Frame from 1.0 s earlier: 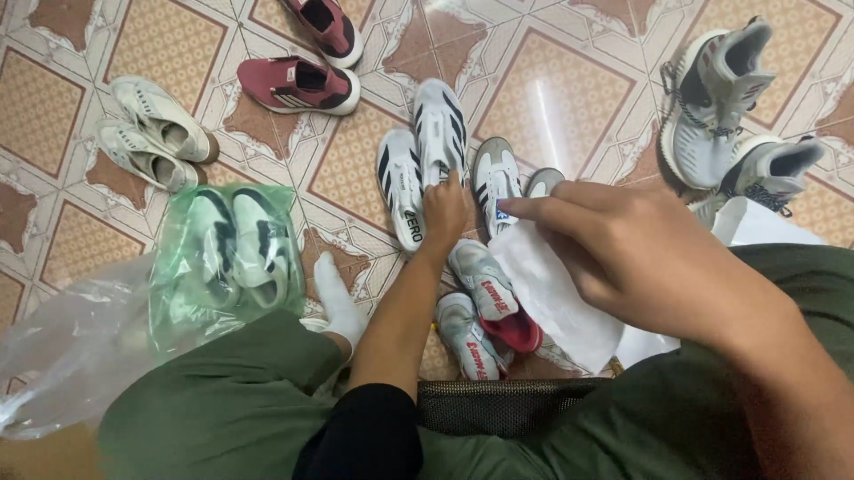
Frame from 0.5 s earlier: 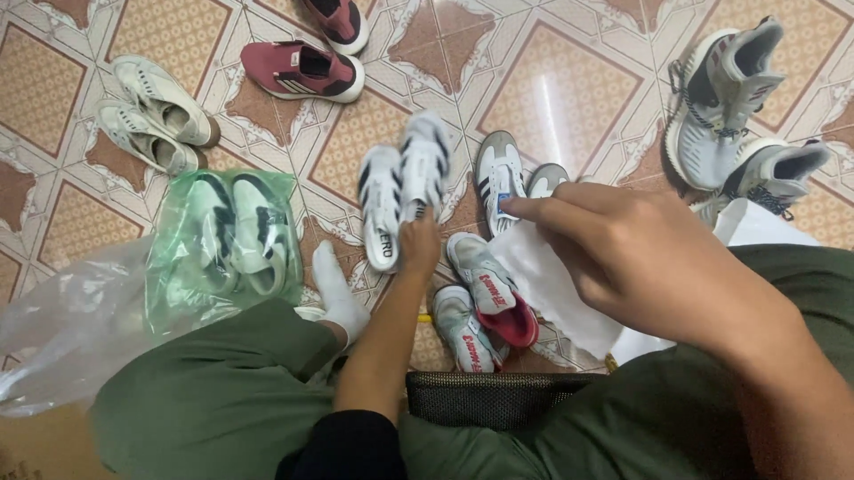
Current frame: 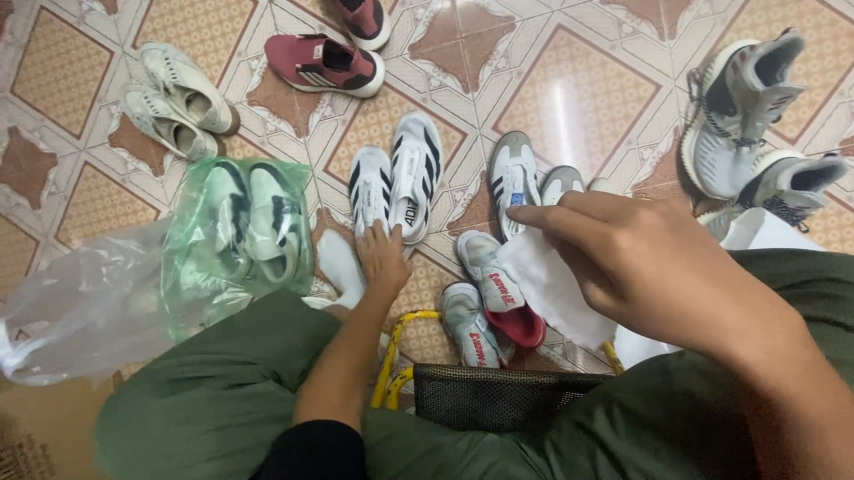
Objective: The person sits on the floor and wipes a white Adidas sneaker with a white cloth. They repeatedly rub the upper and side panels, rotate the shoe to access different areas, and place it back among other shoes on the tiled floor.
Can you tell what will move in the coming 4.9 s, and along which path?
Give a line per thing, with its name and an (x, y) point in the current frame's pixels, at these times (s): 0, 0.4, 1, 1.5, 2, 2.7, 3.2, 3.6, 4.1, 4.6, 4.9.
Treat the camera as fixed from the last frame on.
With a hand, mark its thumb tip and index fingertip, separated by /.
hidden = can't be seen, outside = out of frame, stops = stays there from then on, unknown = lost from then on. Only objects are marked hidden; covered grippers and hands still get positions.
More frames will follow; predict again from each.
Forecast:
white sneaker with black stripes: (370, 197) (375, 199) (374, 195) (379, 189) (310, 182) (320, 179) stops
white sneaker with black stripes: (415, 175) (435, 197) (412, 198) (424, 195) (354, 185) (351, 196) (522, 288) stops
white cloth: (554, 287) (553, 308) (543, 290) (568, 303) (562, 283) (526, 281) (527, 325) (480, 207) (542, 176) (540, 221) (492, 243)
left hand: (407, 261)/(398, 229) (406, 250)/(405, 233) (431, 247)/(410, 250) (428, 252)/(406, 252) (383, 244)/(348, 239) (362, 204)/(351, 192) (434, 270)/(434, 218) (406, 197)/(424, 157) (508, 139)/(505, 114) (536, 180)/(540, 187) (483, 150)/(490, 168)
right hand: (569, 255)/(518, 212) (561, 253)/(504, 219) (558, 254)/(504, 217) (582, 256)/(516, 223) (582, 235)/(515, 205) (509, 231)/(463, 221) (513, 234)/(477, 213) (588, 98)/(557, 58) (582, 71)/(567, 31) (561, 122)/(555, 72) (544, 192)/(522, 164)

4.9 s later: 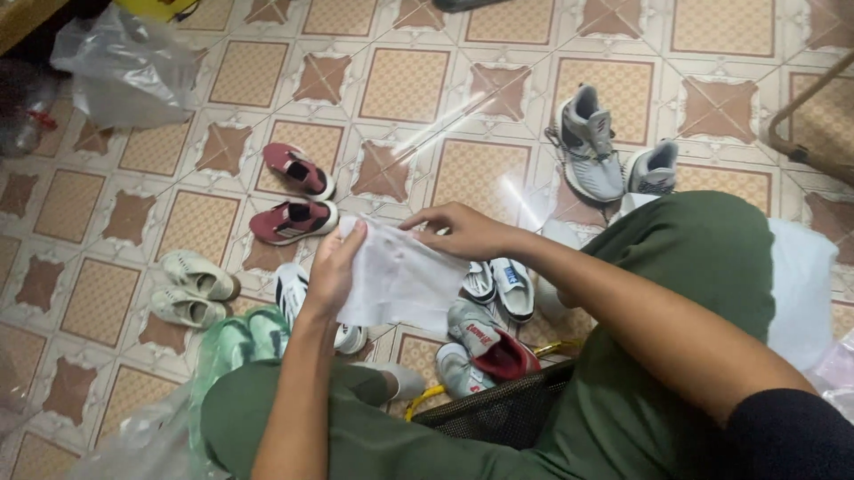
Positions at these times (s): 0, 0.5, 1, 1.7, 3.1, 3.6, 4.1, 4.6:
white cloth: (398, 277) (383, 267) (387, 262) (397, 250) (430, 253) (432, 280) (432, 291) (430, 292)
left hand: (365, 220)/(376, 230) (358, 216)/(368, 224) (381, 223)/(389, 228) (365, 211)/(376, 217) (421, 261)/(410, 240) (409, 277)/(403, 277) (423, 292)/(408, 297) (435, 286)/(435, 275)
right hand: (411, 230)/(398, 221) (427, 233)/(424, 216) (406, 285)/(402, 278) (395, 283)/(390, 273) (437, 217)/(443, 239) (444, 249)/(457, 261) (429, 234)/(440, 258) (430, 224)/(445, 249)

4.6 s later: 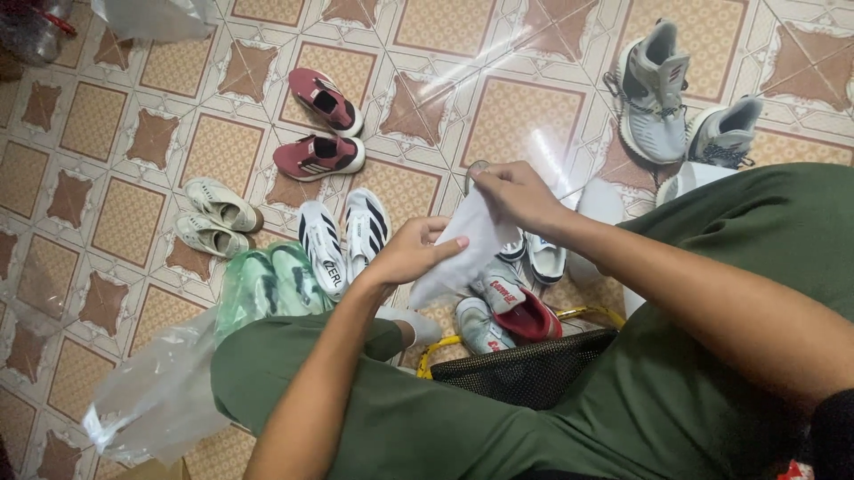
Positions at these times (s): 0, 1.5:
white cloth: (464, 247) (460, 225)
left hand: (472, 241)/(472, 229) (426, 196)/(431, 184)
right hand: (471, 172)/(484, 202) (448, 212)/(448, 213)

